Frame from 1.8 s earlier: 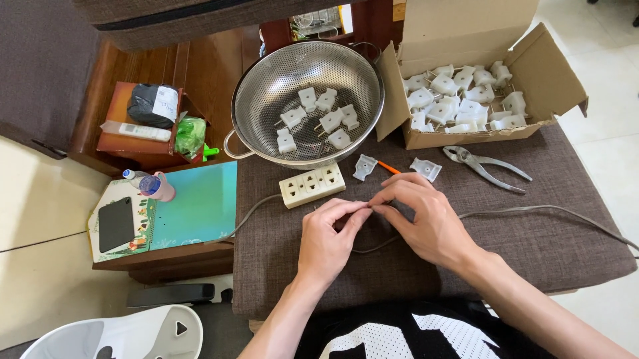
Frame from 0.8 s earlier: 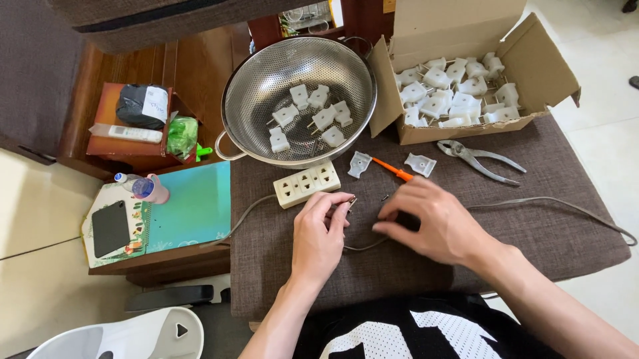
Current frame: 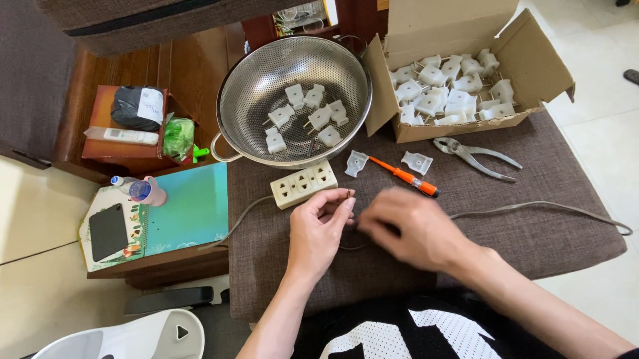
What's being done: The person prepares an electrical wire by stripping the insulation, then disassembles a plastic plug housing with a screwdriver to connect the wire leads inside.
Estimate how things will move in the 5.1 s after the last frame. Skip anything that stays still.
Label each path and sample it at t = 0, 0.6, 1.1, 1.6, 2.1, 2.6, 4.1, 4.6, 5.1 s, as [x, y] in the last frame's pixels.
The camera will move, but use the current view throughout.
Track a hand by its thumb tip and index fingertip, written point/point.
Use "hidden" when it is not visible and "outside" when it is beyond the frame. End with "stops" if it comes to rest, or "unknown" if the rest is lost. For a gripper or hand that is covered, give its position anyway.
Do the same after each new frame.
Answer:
orange screwdriver: [403, 176] [401, 174] [406, 175] [410, 174] [409, 197] [405, 205] [409, 198] stops
metal plug pin with screw: [351, 195] [350, 195] [357, 197] [354, 195] [355, 195] [361, 206] [366, 203] stops
white plug housing half: [356, 163] [356, 163] [356, 163] [356, 173] [360, 178] stops
left hand: [352, 202]/[353, 193] [353, 203]/[354, 194] [356, 204]/[358, 196] [354, 200]/[355, 197] [356, 200]/[356, 195] [362, 205]/[362, 196] stops
right hand: [365, 223]/[360, 223] [411, 188]/[411, 172] [414, 186]/[416, 175] [426, 177]/[428, 172] [435, 183]/[427, 192] [428, 187]/[423, 200] [438, 181]/[430, 195] [437, 183]/[431, 198] [432, 185]/[430, 198]

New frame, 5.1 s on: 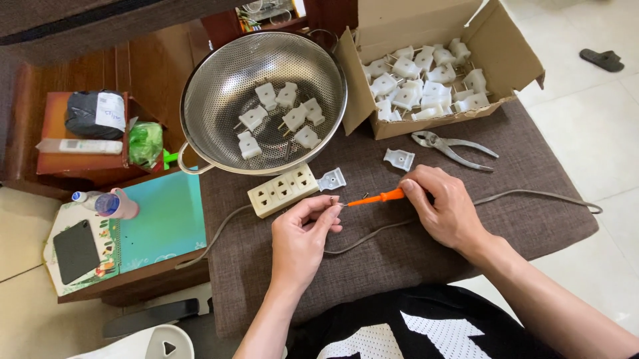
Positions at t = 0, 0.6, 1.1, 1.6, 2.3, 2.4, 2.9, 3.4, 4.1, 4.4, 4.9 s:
orange screwdriver: [382, 197] [382, 192] [390, 189] [394, 188] [396, 193] [392, 190] [383, 207] [382, 206] [386, 208] [387, 209] [394, 190]
left hand: [338, 208]/[338, 197] [339, 207]/[338, 197] [340, 207]/[339, 197] [339, 204]/[337, 194] [341, 204]/[338, 195] [341, 204]/[339, 195] [337, 204]/[335, 195] [335, 203]/[333, 194] [333, 200]/[331, 191] [333, 201]/[331, 192] [332, 198]/[328, 187]
right hand: [404, 180]/[404, 193] [395, 185]/[397, 181] [400, 181]/[397, 175] [405, 173]/[394, 178] [405, 174]/[398, 177] [400, 181]/[399, 166] [406, 172]/[394, 179] [393, 180]/[393, 172] [397, 175]/[391, 177] [396, 174]/[389, 179] [409, 167]/[401, 164]

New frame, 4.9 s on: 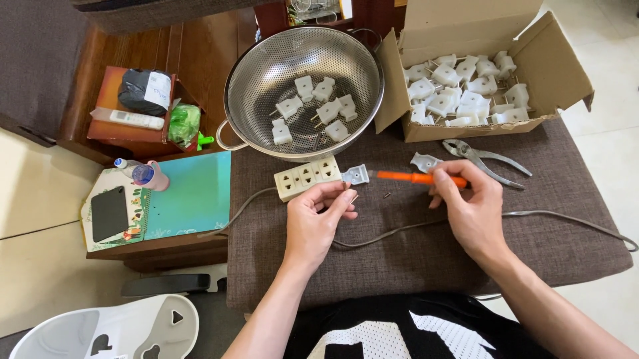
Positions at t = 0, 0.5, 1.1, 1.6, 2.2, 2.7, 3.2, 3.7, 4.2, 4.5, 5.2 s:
metal plug pin with screw: [354, 197] [356, 196] [352, 195] [360, 197] [366, 198] [369, 200] [371, 205] [372, 206] [374, 207] [374, 207] [367, 204]
white plug housing half: [425, 162] [430, 150] stops
left hand: [353, 194]/[351, 183] [358, 202]/[360, 184] [358, 206]/[359, 187] [365, 207]/[369, 189] [372, 209]/[374, 187] [371, 205]/[373, 190] [371, 204]/[371, 189] [372, 206]/[371, 190] [374, 206]/[371, 193] [374, 205]/[372, 193] [366, 197]/[366, 183]
right hand: [435, 174]/[427, 171] [417, 183]/[418, 163] [390, 191]/[391, 187] [402, 196]/[399, 191] [381, 208]/[376, 202] [381, 209]/[379, 204] [378, 210]/[376, 205] [378, 209]/[377, 207] [380, 210]/[378, 207] stops

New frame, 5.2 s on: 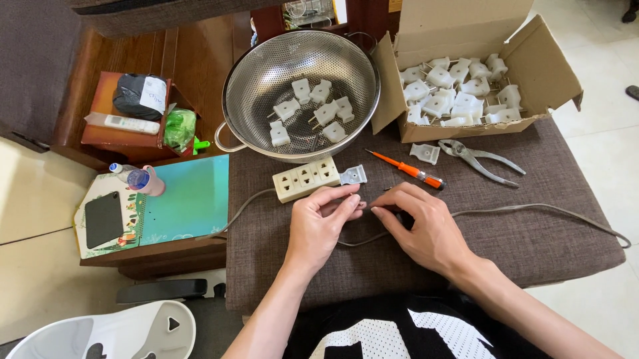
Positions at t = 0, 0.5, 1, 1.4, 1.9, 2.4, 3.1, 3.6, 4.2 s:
grey electrical cord: [372, 238] [372, 238] [372, 238] [372, 238] [360, 250] [360, 251] [353, 262] [353, 242] [365, 271]
left hand: [359, 198]/[359, 184] [365, 206]/[368, 194] [366, 200]/[374, 194] [350, 201]/[361, 190] [317, 219]/[319, 209] [318, 227]/[313, 211] [322, 223]/[324, 217] [310, 194]/[313, 190] [353, 231]/[350, 223]
right hand: [377, 209]/[373, 206] [410, 209]/[407, 205] [398, 218]/[397, 213] [397, 222]/[396, 216] [375, 250]/[378, 236] [375, 250]/[376, 241] [371, 258]/[373, 254] [366, 249]/[366, 248] [369, 235]/[362, 220]

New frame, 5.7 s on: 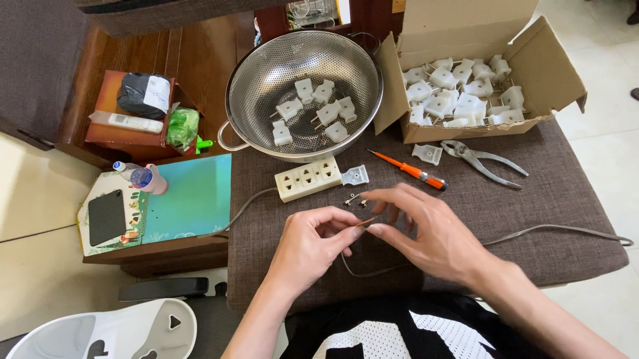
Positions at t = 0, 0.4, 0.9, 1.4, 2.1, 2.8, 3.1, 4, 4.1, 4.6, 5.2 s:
left hand: [357, 232]/[360, 226] [358, 237]/[361, 230] [359, 232]/[364, 224] [370, 232]/[372, 234] [360, 228]/[366, 219] [363, 227]/[372, 221] [363, 227]/[372, 221] [364, 222]/[375, 220] [363, 221]/[373, 219] [362, 223]/[367, 217] [358, 215]/[359, 209]
right hand: [373, 225]/[364, 211] [373, 223]/[370, 221] [377, 222]/[374, 222] [377, 223]/[382, 225] [380, 213]/[379, 221] [380, 216]/[382, 231] [379, 214]/[384, 228] [379, 210]/[386, 227] [380, 208]/[382, 223] [380, 211]/[376, 215] [379, 217]/[376, 218]

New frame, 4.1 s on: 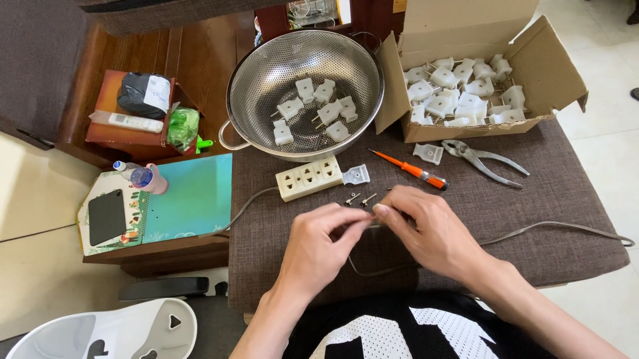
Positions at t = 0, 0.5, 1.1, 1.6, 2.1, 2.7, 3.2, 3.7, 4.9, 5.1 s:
grey electrical cord: [372, 274] [370, 275] [368, 265] [368, 267] [369, 268] [369, 265] [369, 264] [366, 265] [366, 257] [366, 256]
left hand: [362, 221]/[373, 219] [361, 223]/[366, 217] [357, 215]/[359, 209] [360, 213]/[359, 208] [367, 222]/[367, 216] [364, 221]/[365, 214] [357, 215]/[364, 212] [354, 224]/[363, 217] [331, 217]/[326, 205] [330, 220]/[322, 202]
right hand: [379, 208]/[382, 223] [379, 212]/[376, 215] [378, 217]/[375, 218] [377, 218]/[373, 219] [378, 213]/[377, 221] [378, 213]/[375, 220] [381, 209]/[377, 218] [377, 214]/[373, 213] [367, 209]/[363, 200] [367, 209]/[364, 202]

